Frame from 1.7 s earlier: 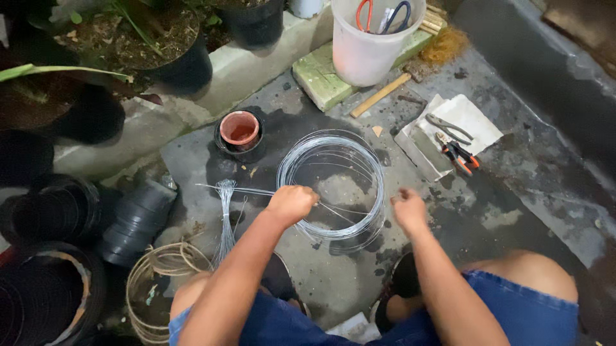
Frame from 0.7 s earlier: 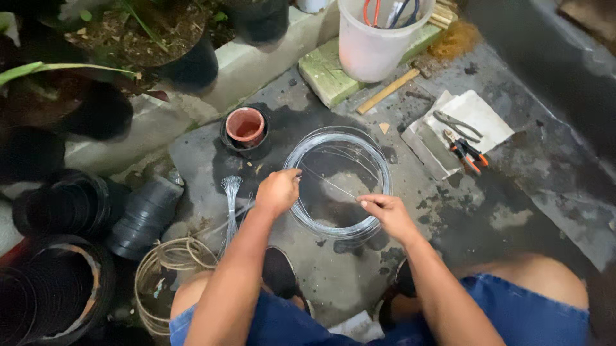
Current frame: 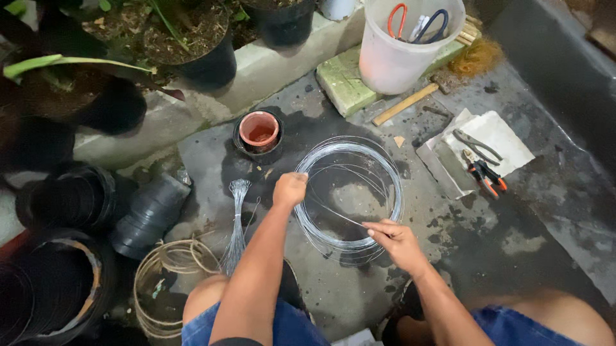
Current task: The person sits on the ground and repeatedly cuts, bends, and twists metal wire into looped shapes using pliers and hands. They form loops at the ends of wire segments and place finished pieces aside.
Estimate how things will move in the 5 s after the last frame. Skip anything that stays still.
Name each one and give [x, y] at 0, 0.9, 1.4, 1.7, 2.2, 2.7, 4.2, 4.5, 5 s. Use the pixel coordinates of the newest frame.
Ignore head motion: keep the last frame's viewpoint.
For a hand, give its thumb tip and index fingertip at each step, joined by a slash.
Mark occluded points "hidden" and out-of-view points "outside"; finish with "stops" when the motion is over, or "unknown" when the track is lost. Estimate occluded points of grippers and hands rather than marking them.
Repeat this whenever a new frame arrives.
bunch of cut silver wire strands: [300, 183] [294, 171] [351, 153] [331, 166] [325, 182] [342, 176] [307, 176] [318, 151] [307, 159]
left hand: [310, 168]/[304, 177] [341, 155]/[341, 154] [343, 161]/[335, 143] [327, 149]/[335, 137] [268, 132]/[278, 124] [352, 161]/[365, 156] [253, 127]/[253, 122] [356, 169]/[360, 159] [357, 177]/[364, 177]
right hand: [371, 234]/[364, 226] [388, 203]/[408, 176] [430, 156]/[423, 163] [376, 204]/[366, 192] [393, 211]/[387, 206] [367, 192]/[360, 187] [352, 208]/[353, 210] [372, 190]/[377, 192] [371, 186]/[373, 187]

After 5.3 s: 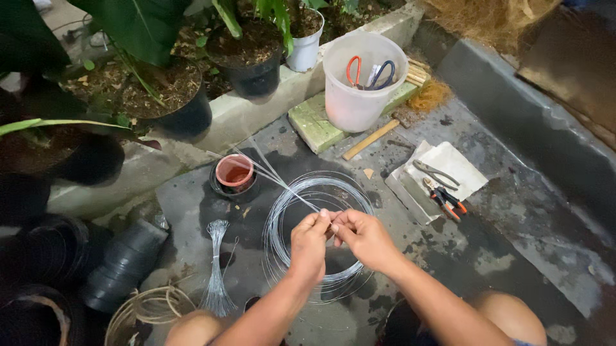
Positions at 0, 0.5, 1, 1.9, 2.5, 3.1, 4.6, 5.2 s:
bunch of cut silver wire strands: [284, 186] [270, 200] [253, 215] [253, 219] [309, 209] [320, 221] stops
left hand: [323, 212]/[336, 215] [247, 176]/[259, 174] [190, 173]/[207, 165] [176, 178]/[198, 172] [279, 187]/[299, 186] [311, 203]/[323, 194] [308, 203]/[322, 200] [307, 199]/[322, 195]
right hand: [336, 228]/[336, 231] [325, 246]/[322, 249] [318, 261]/[319, 264] [318, 259]/[312, 259] [342, 223]/[336, 221] [330, 235]/[328, 230] [324, 234]/[321, 226] [324, 232]/[321, 227]

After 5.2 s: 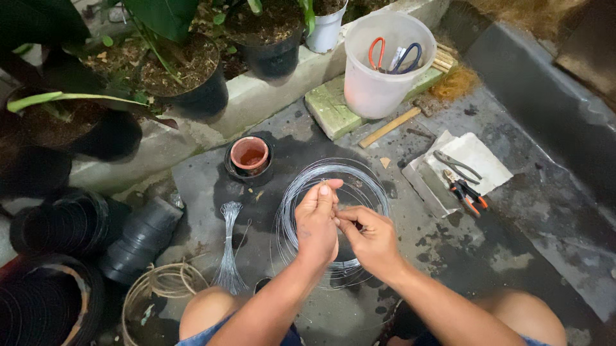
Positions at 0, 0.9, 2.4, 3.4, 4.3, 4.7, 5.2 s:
bunch of cut silver wire strands: [334, 210] [333, 210] [313, 209] [261, 200] [268, 197] [307, 182] [291, 230]
left hand: [324, 185]/[339, 183] [322, 188]/[337, 186] [288, 178]/[302, 179] [193, 165]/[204, 160] [197, 170]/[204, 159] [211, 160]/[171, 178] [355, 235]/[349, 234]
right hand: [340, 221]/[337, 215] [337, 221]/[338, 217] [329, 229]/[321, 226] [337, 240]/[333, 234] [350, 227]/[347, 222] [376, 208]/[375, 206] [368, 234]/[365, 229]

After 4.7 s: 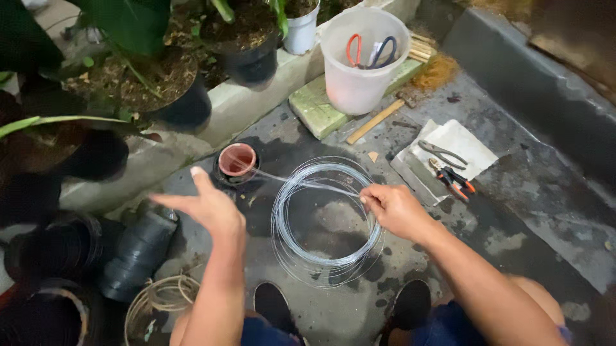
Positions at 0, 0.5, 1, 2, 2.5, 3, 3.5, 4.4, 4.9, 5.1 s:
bunch of cut silver wire strands: [294, 182] [281, 229] [274, 228] [134, 193] [233, 224] [232, 242] [239, 251] [258, 213] [244, 241] [236, 243]
single thin silver wire: hidden hidden hidden [345, 188] [334, 148] [335, 152] [373, 186] [375, 170] [376, 179] [373, 181]
left hand: [194, 169]/[156, 191] [345, 229]/[339, 229] [341, 222]/[338, 221] [132, 176]/[129, 175] [253, 197]/[253, 196] [246, 217]/[245, 215] [248, 227]/[246, 230] [270, 194]/[270, 187] [251, 230]/[247, 223] [243, 236]/[241, 227]
right hand: [364, 201]/[362, 198] [358, 227]/[354, 222] [363, 223]/[363, 222] [406, 197]/[403, 192] [410, 169]/[411, 172] [411, 174]/[411, 177] [457, 205]/[460, 213] [466, 196]/[464, 207] [471, 203]/[471, 209] [464, 202]/[464, 207]

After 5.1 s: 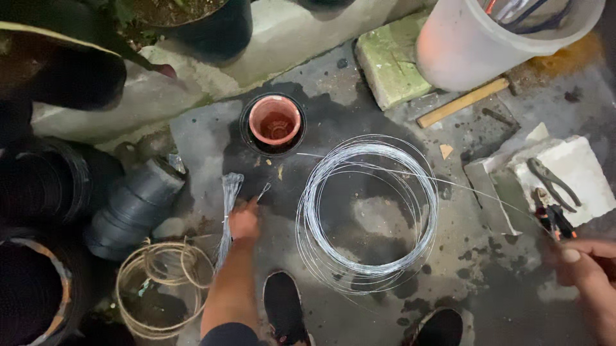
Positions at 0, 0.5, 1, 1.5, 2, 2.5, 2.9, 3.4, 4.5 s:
bunch of cut silver wire strands: [252, 211] [266, 207] [266, 219] stops
single thin silver wire: [438, 180] [425, 189] [390, 196] [426, 265] [426, 270] [433, 252] [442, 229] [430, 231] [474, 254]
left hand: [260, 201]/[259, 190] [277, 195]/[265, 188] [451, 297]/[443, 294] [420, 260]/[418, 261] [414, 266]/[413, 268] [418, 256]/[420, 257] [436, 240]/[449, 237] [430, 211]/[433, 199] [457, 256]/[457, 246]
right hand: [565, 254]/[556, 254] [552, 255]/[550, 253] [479, 231]/[475, 222] [453, 289]/[453, 287] [450, 286]/[449, 284] [487, 262]/[477, 251] [443, 237]/[438, 224] [434, 259]/[415, 246] [503, 266]/[499, 249]

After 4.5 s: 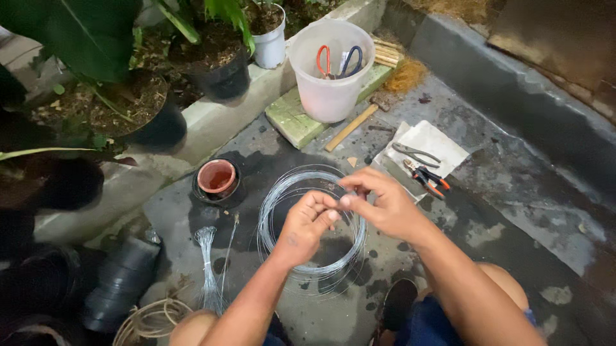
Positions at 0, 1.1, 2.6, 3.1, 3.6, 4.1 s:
single thin silver wire: [338, 204] [346, 205] [280, 186] stops
left hand: [335, 212]/[333, 206] [350, 210]/[348, 207] [342, 212]/[336, 214] [339, 217]/[335, 218] [341, 218]/[334, 218] [335, 216]/[329, 219]
right hand: [347, 201]/[344, 193] [350, 193]/[352, 192] [344, 203]/[346, 206] [349, 199]/[347, 206] [344, 208]/[344, 211] [340, 209]/[344, 213]

